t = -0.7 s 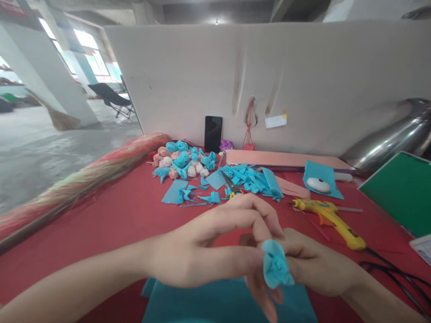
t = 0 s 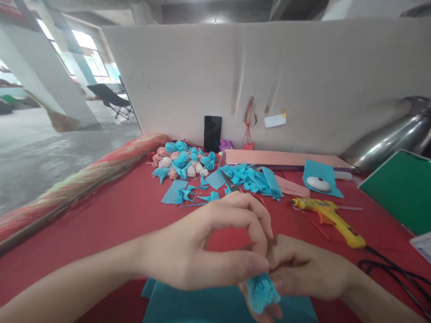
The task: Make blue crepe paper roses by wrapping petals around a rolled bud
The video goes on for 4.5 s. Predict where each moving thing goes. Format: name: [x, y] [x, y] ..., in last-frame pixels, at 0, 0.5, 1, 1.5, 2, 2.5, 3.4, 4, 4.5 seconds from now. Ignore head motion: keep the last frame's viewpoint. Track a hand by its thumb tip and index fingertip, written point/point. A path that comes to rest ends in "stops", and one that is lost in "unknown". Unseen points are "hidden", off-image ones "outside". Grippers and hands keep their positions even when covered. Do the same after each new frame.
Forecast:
blue crepe paper rose: [263, 293] [259, 303] [260, 267] [252, 286] [243, 298] [257, 251] [262, 240] [265, 238] [262, 240]
left hand: [273, 270]/[257, 277] [273, 286]/[251, 291] [260, 217]/[251, 242] [264, 272]/[261, 281] [259, 293]/[245, 290] [247, 200]/[244, 227] [263, 223]/[256, 235] [264, 216]/[254, 234] [269, 219]/[244, 248]
right hand: [269, 279]/outside [266, 291]/[295, 318] [266, 270]/[273, 311] [260, 276]/[280, 308] [252, 288]/[276, 312] [261, 249]/[256, 270] [261, 236]/[266, 261] [267, 238]/[258, 256] [267, 244]/[262, 275]

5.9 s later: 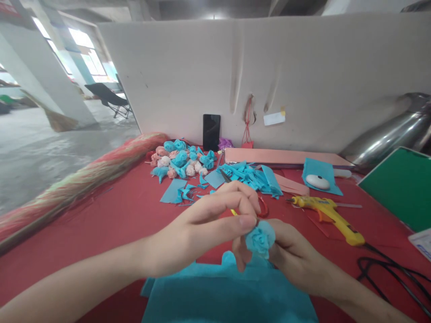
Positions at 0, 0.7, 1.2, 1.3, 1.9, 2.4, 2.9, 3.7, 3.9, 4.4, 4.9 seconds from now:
blue crepe paper rose: [260, 240] [257, 245] [256, 245] [258, 236] [260, 197] [257, 204] [258, 209] [277, 231] [274, 219] [268, 236] [273, 257]
left hand: [255, 216]/[244, 243] [254, 211]/[245, 242] [255, 209]/[248, 244] [253, 209]/[255, 236] [257, 207]/[265, 220] [257, 205]/[255, 239] [256, 215]/[265, 233] [266, 231]/[281, 243] [265, 227]/[283, 225] [259, 239]/[275, 236] [262, 245]/[280, 263]
right hand: [261, 245]/[238, 286] [262, 251]/[240, 288] [265, 252]/[252, 297] [261, 243]/[251, 283] [258, 205]/[259, 237] [262, 208]/[251, 247] [252, 222]/[247, 256] [266, 238]/[245, 240] [270, 227]/[264, 251] [259, 229]/[271, 266] [282, 253]/[259, 260]

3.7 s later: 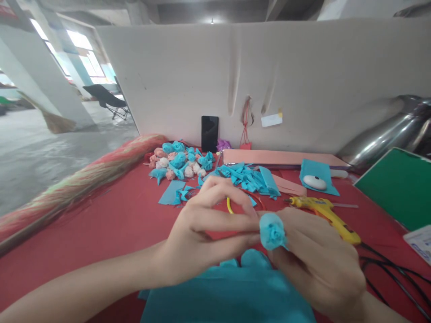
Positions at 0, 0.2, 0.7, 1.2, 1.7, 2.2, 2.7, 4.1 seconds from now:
blue crepe paper rose: [272, 231] [270, 220] [264, 237] [268, 258] [265, 271] [266, 265] [264, 263] [264, 209]
left hand: [262, 232]/[276, 244] [261, 228]/[278, 225] [255, 239]/[270, 236] [258, 246]/[274, 263] [269, 250]/[257, 264] [271, 261]/[261, 258] [274, 258]/[256, 259] [226, 269]/[243, 263]
right hand: [262, 238]/[241, 241] [266, 228]/[260, 252] [255, 230]/[267, 267] [276, 253]/[255, 260] [283, 261]/[249, 244] [273, 253]/[250, 240] [273, 255]/[252, 242] [268, 211]/[262, 216]

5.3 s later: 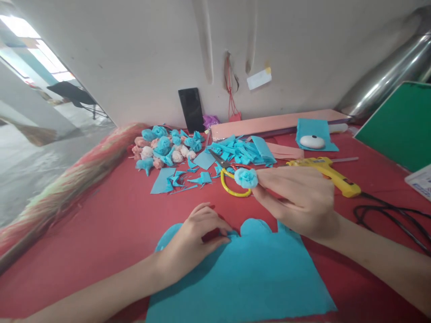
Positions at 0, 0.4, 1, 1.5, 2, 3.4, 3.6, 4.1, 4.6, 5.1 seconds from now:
blue crepe paper rose: [246, 179] [246, 178] [246, 179] [254, 193] [250, 230] [261, 212] [262, 209] [261, 206] [258, 193] [252, 168]
blue crepe paper petal: [231, 235] [232, 233] [230, 234] [216, 204] [231, 189] [260, 191] [260, 191] [257, 192] [251, 182] [246, 168]
left hand: [231, 238]/[233, 235] [225, 233]/[230, 238] [219, 231]/[226, 238] [214, 202]/[213, 195] [236, 185]/[240, 189] [242, 209]/[279, 211] [253, 200]/[269, 194] [254, 210]/[268, 229] [258, 211]/[272, 210] [234, 182]/[259, 180]
right hand: [253, 179]/[251, 191] [252, 179]/[250, 191] [253, 182]/[250, 193] [254, 191]/[247, 204] [259, 215]/[237, 216] [268, 199]/[250, 215] [267, 197]/[250, 216] [263, 199]/[245, 212] [251, 190]/[240, 188] [242, 185]/[238, 190]

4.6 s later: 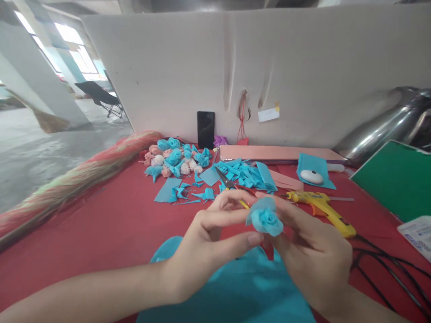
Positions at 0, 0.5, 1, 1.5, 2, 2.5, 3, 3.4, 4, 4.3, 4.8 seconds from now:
blue crepe paper rose: [266, 219] [263, 195] [256, 212] [254, 220] [250, 217] [246, 211] [248, 216] [248, 217] [243, 215] [242, 221] [234, 227]
blue crepe paper petal: [261, 208] [257, 195] [250, 209] [247, 215] hidden hidden hidden hidden hidden hidden hidden
left hand: [265, 235]/[278, 237] [246, 205]/[269, 207] [254, 215]/[257, 222] [259, 227]/[258, 232] [255, 224]/[259, 231] [250, 217]/[256, 222] [251, 225]/[259, 227] [253, 229]/[260, 229] [251, 227]/[252, 232] [254, 230]/[249, 237] [243, 238]/[246, 237]
right hand: [259, 215]/[250, 212] [252, 209]/[248, 213] [247, 229]/[245, 232] [244, 235]/[245, 241] [239, 236]/[240, 235] [242, 224]/[234, 229] [243, 228]/[237, 231] [244, 232]/[239, 236] [240, 228]/[229, 220] [236, 225]/[225, 220] [255, 235]/[253, 253]

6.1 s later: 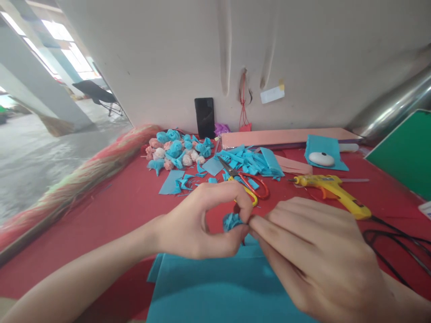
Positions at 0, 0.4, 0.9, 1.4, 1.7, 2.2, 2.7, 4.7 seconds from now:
blue crepe paper rose: [233, 222] [233, 219] [238, 214] [236, 212] [237, 213] [238, 212] [254, 195] [248, 219]
left hand: [243, 232]/[246, 231] [245, 228]/[245, 229] [242, 226]/[250, 221] [238, 220]/[246, 218] [239, 223]/[248, 217] [234, 223]/[249, 218] [248, 206]/[254, 198] [238, 226]/[249, 249]
right hand: [263, 231]/[253, 239] [263, 228]/[253, 238] [263, 218]/[257, 234] [258, 219]/[255, 224] [259, 218]/[255, 225] [260, 217]/[258, 234] [263, 210]/[264, 242] [259, 236]/[266, 254]

